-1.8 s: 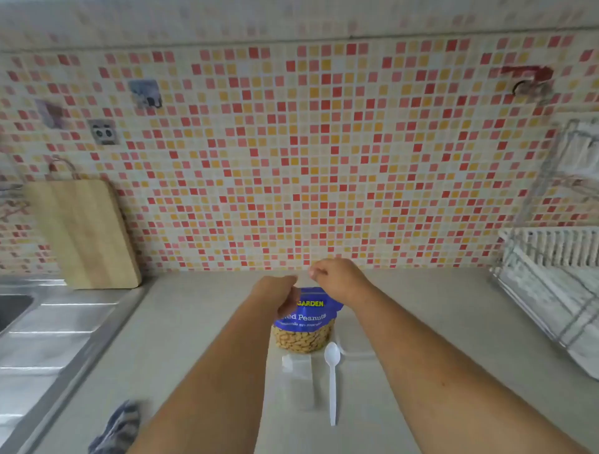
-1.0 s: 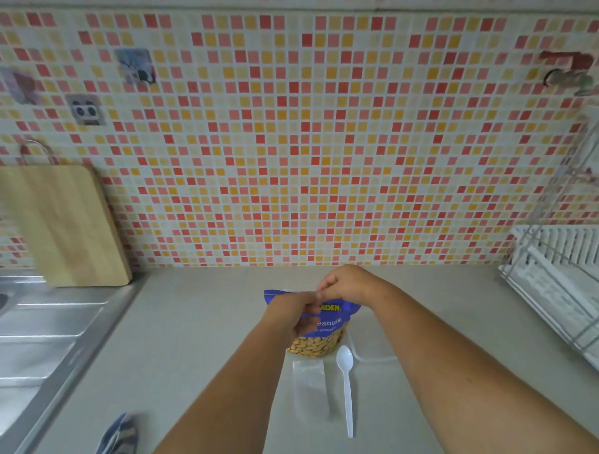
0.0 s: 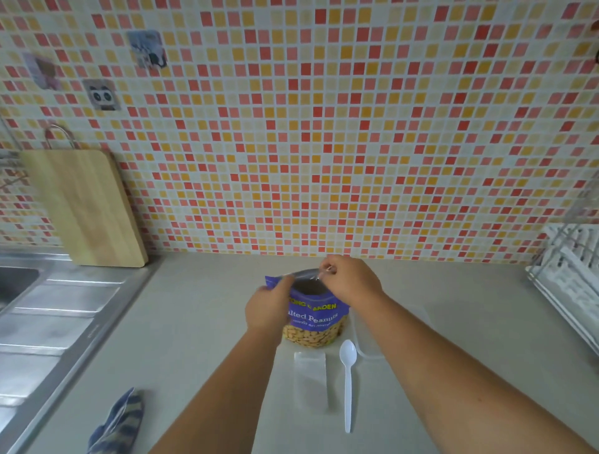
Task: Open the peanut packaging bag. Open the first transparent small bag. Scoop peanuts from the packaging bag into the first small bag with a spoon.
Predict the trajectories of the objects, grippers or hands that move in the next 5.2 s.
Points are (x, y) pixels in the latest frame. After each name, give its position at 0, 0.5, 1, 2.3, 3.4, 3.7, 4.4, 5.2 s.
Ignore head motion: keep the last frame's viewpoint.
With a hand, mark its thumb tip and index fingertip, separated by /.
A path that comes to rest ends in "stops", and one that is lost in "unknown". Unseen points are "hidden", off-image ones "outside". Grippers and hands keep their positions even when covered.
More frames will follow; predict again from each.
blue peanut bag: (312, 314) (316, 326) (314, 313) stops
white plastic spoon: (348, 379) (348, 379) (348, 379) (348, 379) (348, 379) (348, 379) (353, 375) (332, 326)
small transparent zip bag: (311, 381) (311, 381) (311, 381) (311, 376) (307, 372) (306, 371) (296, 352) (289, 297)
left hand: (292, 276)/(285, 293) (301, 311)/(301, 299) (297, 286)/(288, 278) (298, 364)/(289, 353) (324, 388)/(309, 342) (324, 377)/(319, 348) (315, 355)/(307, 331) (305, 292)/(302, 284)
right hand: (322, 270)/(319, 272) (333, 280)/(334, 294) (350, 259)/(346, 274) (331, 355)/(331, 355) (323, 363)/(308, 359) (322, 358)/(307, 356) (369, 367)/(378, 377) (324, 300)/(331, 284)

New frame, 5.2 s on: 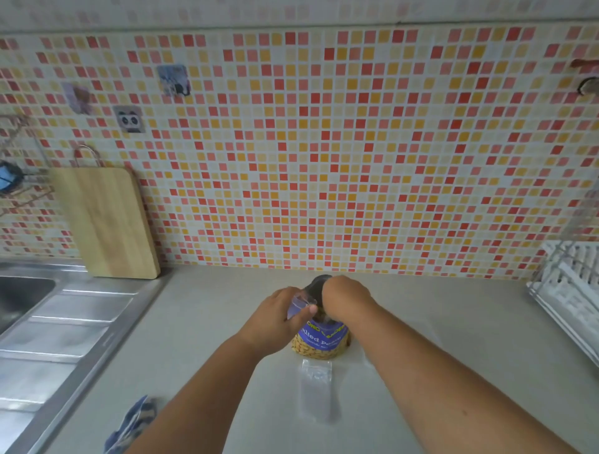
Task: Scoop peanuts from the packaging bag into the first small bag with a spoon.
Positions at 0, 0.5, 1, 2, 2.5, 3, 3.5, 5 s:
white plastic spoon: (341, 331) (330, 307) (352, 294) (330, 268) (338, 308) (331, 310) (351, 292) (341, 236)
small transparent zip bag: (299, 306) (297, 293) (295, 285) (322, 279) (314, 278) (309, 279) (306, 277) (300, 260)
left hand: (314, 302)/(310, 295) (308, 289)/(306, 290) (313, 292)/(301, 274) (336, 280)/(318, 272) (323, 281)/(312, 277) (322, 280)/(312, 281) (320, 280)/(307, 276) (310, 255)/(306, 260)
right hand: (331, 310)/(337, 295) (342, 294)/(344, 297) (375, 292)/(367, 290) (337, 253)/(328, 261) (343, 290)/(341, 280) (336, 300)/(341, 298) (374, 285)/(363, 286) (354, 223)/(344, 217)

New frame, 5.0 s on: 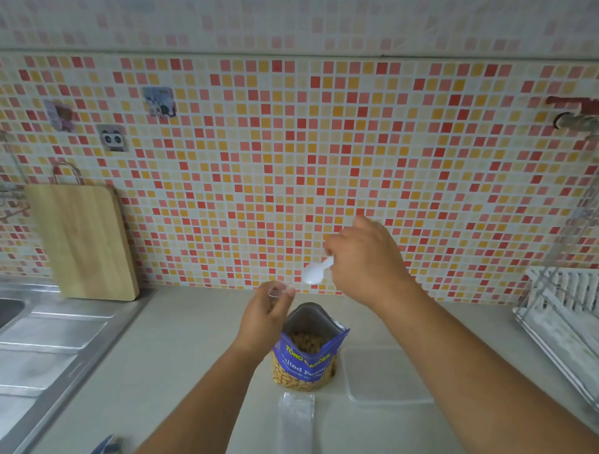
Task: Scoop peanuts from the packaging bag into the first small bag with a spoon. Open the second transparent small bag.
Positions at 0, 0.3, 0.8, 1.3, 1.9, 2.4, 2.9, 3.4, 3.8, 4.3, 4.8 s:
white plastic spoon: (323, 267) (322, 341) (331, 336) (340, 331) (340, 331) (340, 331) (340, 331) (340, 331) (340, 331) hidden hidden
small transparent zip bag: (277, 295) (267, 331) (283, 384) (313, 406) (331, 445) outside stops
small transparent zip bag: hidden hidden hidden hidden (293, 425) (296, 427) (304, 417) (299, 427) (295, 371) (302, 339) (301, 332)
left hand: (292, 284)/(288, 288) (258, 286)/(284, 281) (284, 313)/(316, 292) (309, 349)/(334, 358) (276, 422)/(276, 419) (284, 420)/(282, 421) (293, 416)/(288, 412) (290, 426)/(290, 421) (301, 375)/(281, 384) (311, 353)/(304, 324) (321, 342)/(318, 307)
right hand: (336, 254)/(327, 246) (329, 327)/(321, 322) (297, 321)/(301, 328) (331, 335)/(330, 348) (346, 410)/(345, 424) (312, 409)/(322, 396) (314, 395)/(315, 405) (311, 410)/(308, 408) (310, 364)/(310, 358) (314, 331)/(298, 330) (312, 318)/(291, 313)

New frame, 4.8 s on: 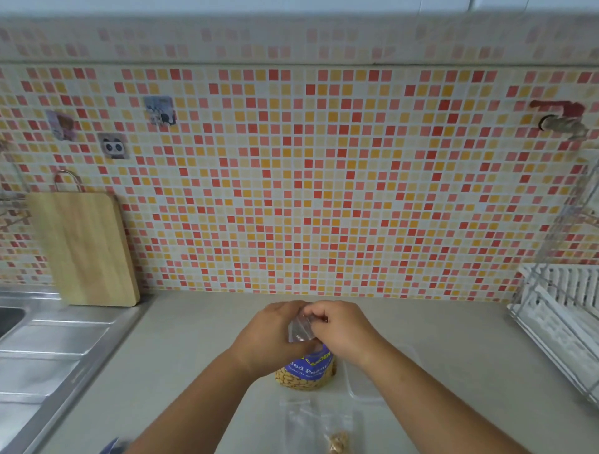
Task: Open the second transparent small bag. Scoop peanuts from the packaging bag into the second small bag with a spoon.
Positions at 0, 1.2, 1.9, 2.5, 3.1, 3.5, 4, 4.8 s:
white plastic spoon: hidden hidden (327, 331) (341, 308) (313, 293) (319, 339) (310, 345) (344, 309)
small transparent zip bag: (302, 330) (286, 325) (278, 315) (296, 318) (303, 309) (286, 303) (287, 312) (297, 319)
left hand: (322, 339)/(318, 305) (298, 320)/(294, 315) (293, 310)/(285, 304) (309, 326)/(296, 303) (319, 308)/(304, 294) (300, 298)/(296, 299) (301, 308)/(296, 307) (309, 325)/(298, 304)
right hand: (313, 317)/(293, 312) (323, 348)/(326, 328) (347, 331)/(347, 332) (362, 307)/(361, 301) (324, 274)/(313, 277) (324, 322)/(323, 309) (319, 335)/(325, 327) (371, 307)/(370, 304)

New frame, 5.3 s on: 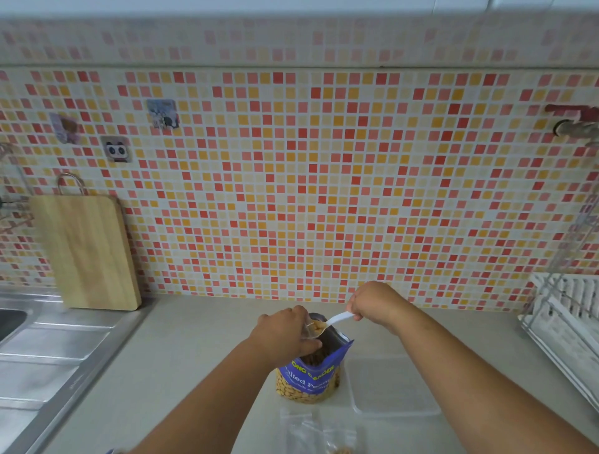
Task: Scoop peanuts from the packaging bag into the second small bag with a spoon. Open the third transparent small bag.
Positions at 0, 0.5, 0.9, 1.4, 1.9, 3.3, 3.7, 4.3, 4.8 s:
white plastic spoon: (337, 318) (315, 305) (329, 330) (337, 336) (345, 342) (345, 342) (345, 342) hidden hidden
small transparent zip bag: (310, 330) (309, 321) (277, 322) (296, 373) (339, 435) outside stops
small transparent zip bag: hidden hidden hidden hidden hidden (304, 413) (314, 367) (310, 356) (300, 349)
left hand: (320, 336)/(305, 316) (325, 314)/(311, 304) (276, 291)/(284, 288) (286, 322)/(312, 297) (292, 381)/(295, 398) (311, 398)/(311, 394) (300, 382)/(296, 385) (332, 367)/(328, 328) (316, 356)/(312, 323)
right hand: (353, 309)/(352, 305) (325, 288)/(316, 292) (342, 314)/(337, 308) (298, 333)/(293, 340) (336, 391)/(337, 408) (313, 382)/(312, 387) (314, 356)/(308, 362) (320, 339)/(301, 333) (337, 343)/(336, 334)

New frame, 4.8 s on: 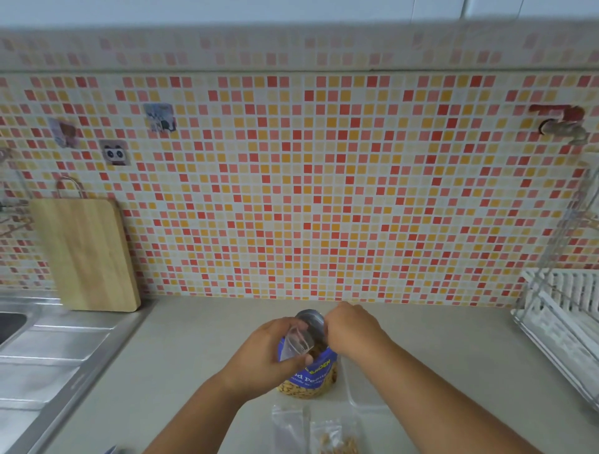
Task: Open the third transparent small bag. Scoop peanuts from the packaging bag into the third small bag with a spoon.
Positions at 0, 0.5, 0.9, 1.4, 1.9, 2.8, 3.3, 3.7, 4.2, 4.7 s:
white plastic spoon: hidden (310, 329) (317, 331) (324, 334) (343, 316) (325, 327) (315, 352) (327, 335) (345, 311) (312, 306)
small transparent zip bag: (297, 344) (282, 334) (282, 334) (279, 329) (290, 330) (283, 319) (285, 328) (271, 323) (293, 329) (304, 324)
left hand: (312, 350)/(308, 318) (296, 332)/(291, 319) (294, 330)/(291, 319) (291, 324)/(289, 321) (305, 336)/(294, 309) (294, 310)/(289, 307) (297, 322)/(292, 315) (283, 306)/(282, 304) (306, 334)/(295, 310) (317, 318)/(307, 306)
right hand: (333, 338)/(332, 329) (326, 324)/(326, 315) (313, 341)/(321, 326) (349, 336)/(349, 342) (368, 315)/(366, 317) (340, 303)/(337, 300) (322, 335)/(330, 328) (351, 334)/(352, 340) (380, 311)/(373, 318) (320, 286)/(318, 295)

